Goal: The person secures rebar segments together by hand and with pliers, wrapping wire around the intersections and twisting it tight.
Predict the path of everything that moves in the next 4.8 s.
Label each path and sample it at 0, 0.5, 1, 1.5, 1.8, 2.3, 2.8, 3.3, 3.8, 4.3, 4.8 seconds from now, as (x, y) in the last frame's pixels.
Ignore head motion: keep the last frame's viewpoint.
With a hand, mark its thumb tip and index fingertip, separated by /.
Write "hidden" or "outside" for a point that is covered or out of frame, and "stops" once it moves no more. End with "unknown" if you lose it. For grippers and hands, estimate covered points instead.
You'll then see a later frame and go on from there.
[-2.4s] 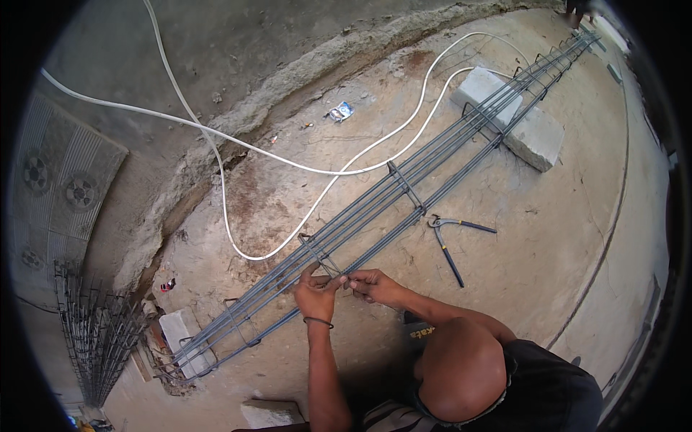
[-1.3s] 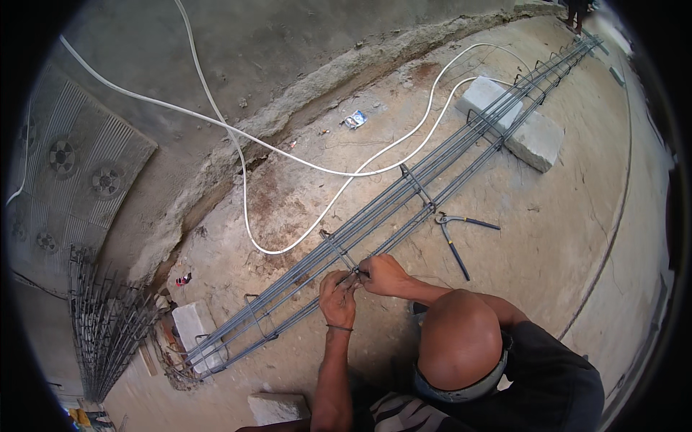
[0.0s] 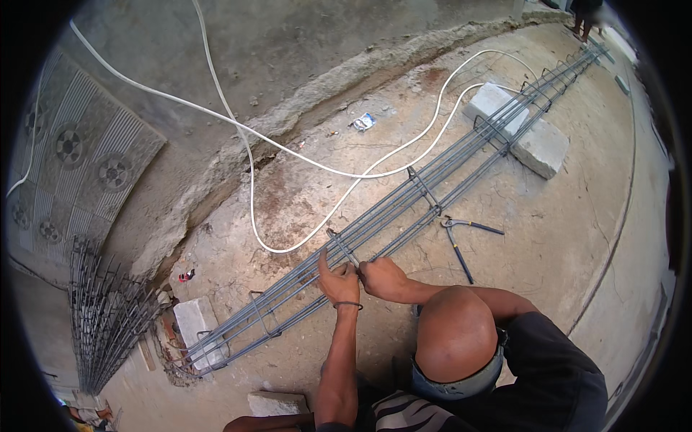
blue-handled pincer pliers: (458, 233) (458, 233) (458, 233) (458, 233) (458, 233) (458, 233) (458, 233) (460, 232) (459, 236) (381, 261) (397, 260)
length of thin tie wire: (360, 269) (359, 274) (365, 272) (390, 295) (380, 288) (356, 286) (404, 281) (400, 292) (413, 284) (422, 285) (421, 286)
left hand: (355, 266)/(333, 250) (364, 275)/(344, 264) (353, 261)/(351, 266) (371, 281)/(371, 283) (372, 282)/(372, 273) (343, 273)/(356, 270) (363, 273)/(368, 271) (366, 280)/(368, 273) (371, 281)/(369, 275) (381, 276)/(386, 265) (388, 279)/(391, 271)
right hand: (365, 277)/(370, 276) (365, 272)/(368, 277) (363, 272)/(364, 280) (365, 264)/(373, 270) (382, 283)/(388, 284) (361, 294)/(360, 291) (441, 280)/(424, 269) (476, 229)/(476, 219) (480, 235)/(479, 234) (409, 270)/(411, 266) (421, 270)/(421, 268)

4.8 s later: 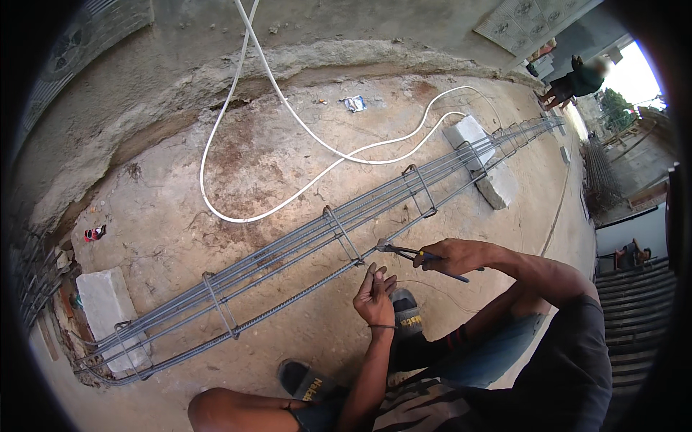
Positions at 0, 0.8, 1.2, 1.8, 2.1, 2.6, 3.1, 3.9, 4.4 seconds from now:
blue-handled pincer pliers: (411, 254) (405, 273) (403, 267) (412, 280) (407, 277) (412, 250) (414, 269) stops
length of thin tie wire: (413, 282) (419, 297) (422, 297) (455, 280) (471, 270) (497, 254) (463, 311) hidden hidden
left hand: (380, 272)/(375, 264) (384, 273)/(386, 263) (376, 271)/(384, 259) (381, 249)/(390, 263) (381, 252)/(395, 257) (390, 235)/(399, 246) (394, 247)/(402, 259) (397, 253)/(403, 254) (382, 260)/(404, 250)
right hand: (424, 266)/(417, 264) (421, 291)/(408, 294) (423, 287)/(418, 280) (425, 304)/(422, 299) (417, 300)/(430, 305) (432, 263)/(431, 239) (423, 292)/(441, 296) (436, 304)/(439, 301) (437, 289)/(447, 288)

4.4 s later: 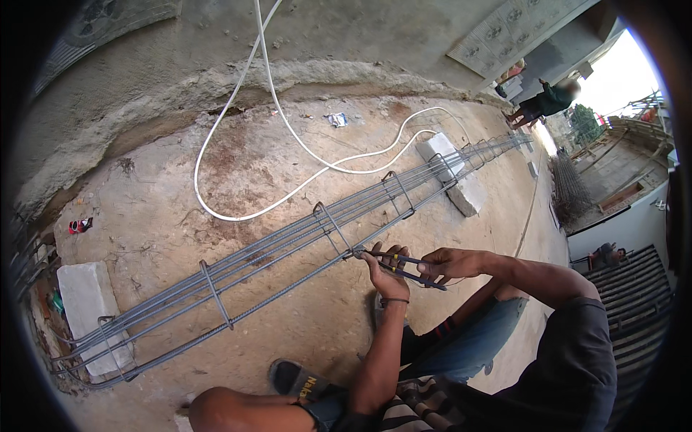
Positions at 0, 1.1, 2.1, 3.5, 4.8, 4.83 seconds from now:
blue-handled pincer pliers: (396, 265) hidden (425, 253) stops
length of thin tie wire: hidden (372, 234) (258, 131) (323, 336) (244, 331) (244, 331)
left hand: (366, 253)/(385, 244) (331, 210)/(324, 198) (127, 135)/(198, 130) (231, 312)/(223, 323) (221, 295)/(215, 290) (223, 294)/(217, 292)
right hand: (420, 274)/(429, 276) (395, 242)/(375, 237) (294, 118)/(281, 131) (349, 332)/(346, 331) (248, 333)/(243, 329) (248, 333)/(243, 329)

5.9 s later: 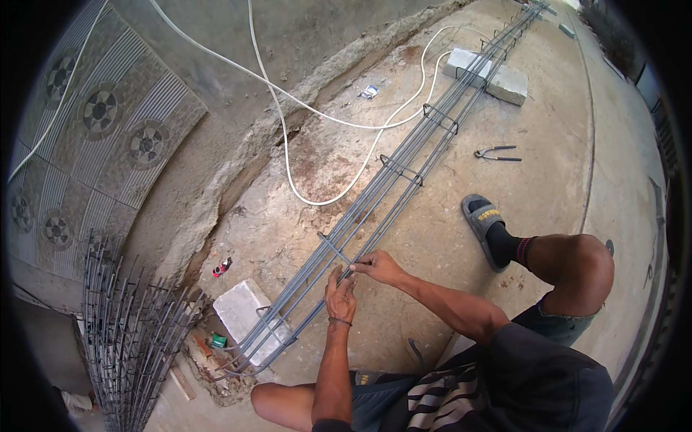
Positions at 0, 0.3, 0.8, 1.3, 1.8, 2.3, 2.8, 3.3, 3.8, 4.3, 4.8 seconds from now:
length of thin tie wire: (353, 269) (348, 269) (349, 268) (348, 267) (355, 269) (343, 267) (350, 271) (375, 285) (340, 263) (386, 230) (364, 297)
left hand: (352, 283)/(353, 275) (345, 277)/(344, 267) (350, 272)/(342, 266) (337, 260)/(333, 254) (352, 272)/(344, 267) (344, 265)/(341, 260) (337, 269)/(337, 272) (358, 283)/(357, 273) (335, 259)/(337, 257) (350, 266)/(344, 274) (333, 277)/(340, 279)
right hand: (353, 269)/(355, 268) (350, 268)/(356, 266) (350, 267)/(356, 265) (349, 268)/(354, 269) (359, 266)/(361, 267) (338, 263)/(349, 265) (354, 264)/(352, 267) (351, 255)/(362, 268) (345, 268)/(349, 269) (400, 214)/(416, 217) (492, 165)/(493, 163)

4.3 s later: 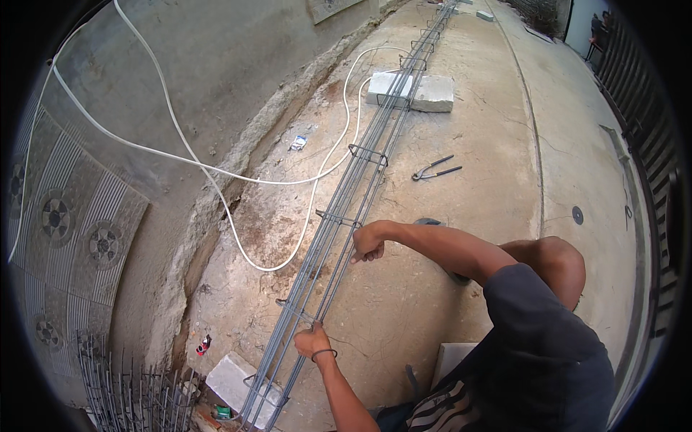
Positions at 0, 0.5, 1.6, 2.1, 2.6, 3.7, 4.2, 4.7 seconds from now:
blue-handled pincer pliers: (432, 171) (432, 172) (330, 313) (343, 309) (340, 323) (347, 328) (340, 306) (348, 318)
length of thin tie wire: (341, 281) (339, 347) (364, 334) (377, 318) (384, 319) (380, 329) hidden hidden
left hand: (317, 322)/(314, 331) (304, 337)/(311, 337) (326, 320)/(327, 317) (332, 317)/(335, 312) (334, 315)/(335, 309) (325, 305)/(336, 309) (324, 301)/(336, 288) (331, 298)/(341, 303)
right hand: (350, 263)/(367, 261) (434, 181)/(435, 179) (334, 304)/(336, 312) (351, 309)/(353, 308) (346, 322)/(353, 322) (356, 333)/(373, 334) (368, 285)/(365, 279) (374, 311)/(371, 295)

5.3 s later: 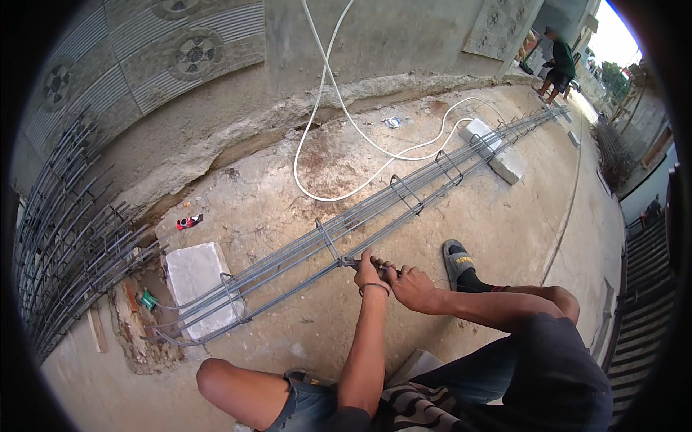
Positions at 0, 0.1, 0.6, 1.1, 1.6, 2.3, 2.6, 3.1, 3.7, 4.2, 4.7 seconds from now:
blue-handled pincer pliers: (383, 269) (377, 271) (377, 284) (378, 281) (377, 285) (371, 287) (376, 281) (376, 282) (376, 290) (378, 287) (375, 277)
left hand: (367, 249)/(373, 260) (361, 252)/(365, 262) (364, 259)/(366, 270) (368, 256)/(370, 267) (360, 257)/(363, 270) (354, 260)/(353, 272) (360, 257)/(364, 265) (352, 260)/(361, 263) (349, 266)/(358, 265) (347, 259)/(360, 264) (345, 255)/(357, 259)
right hand: (400, 290)/(399, 273) (395, 295)/(395, 269) (385, 309)/(386, 311) (387, 315)/(400, 283) (379, 293)/(383, 308) (372, 307)/(375, 308) (393, 299)/(393, 276) (387, 297)/(386, 272) (403, 289)/(392, 294) (403, 295)/(396, 296) (408, 339)/(403, 332)

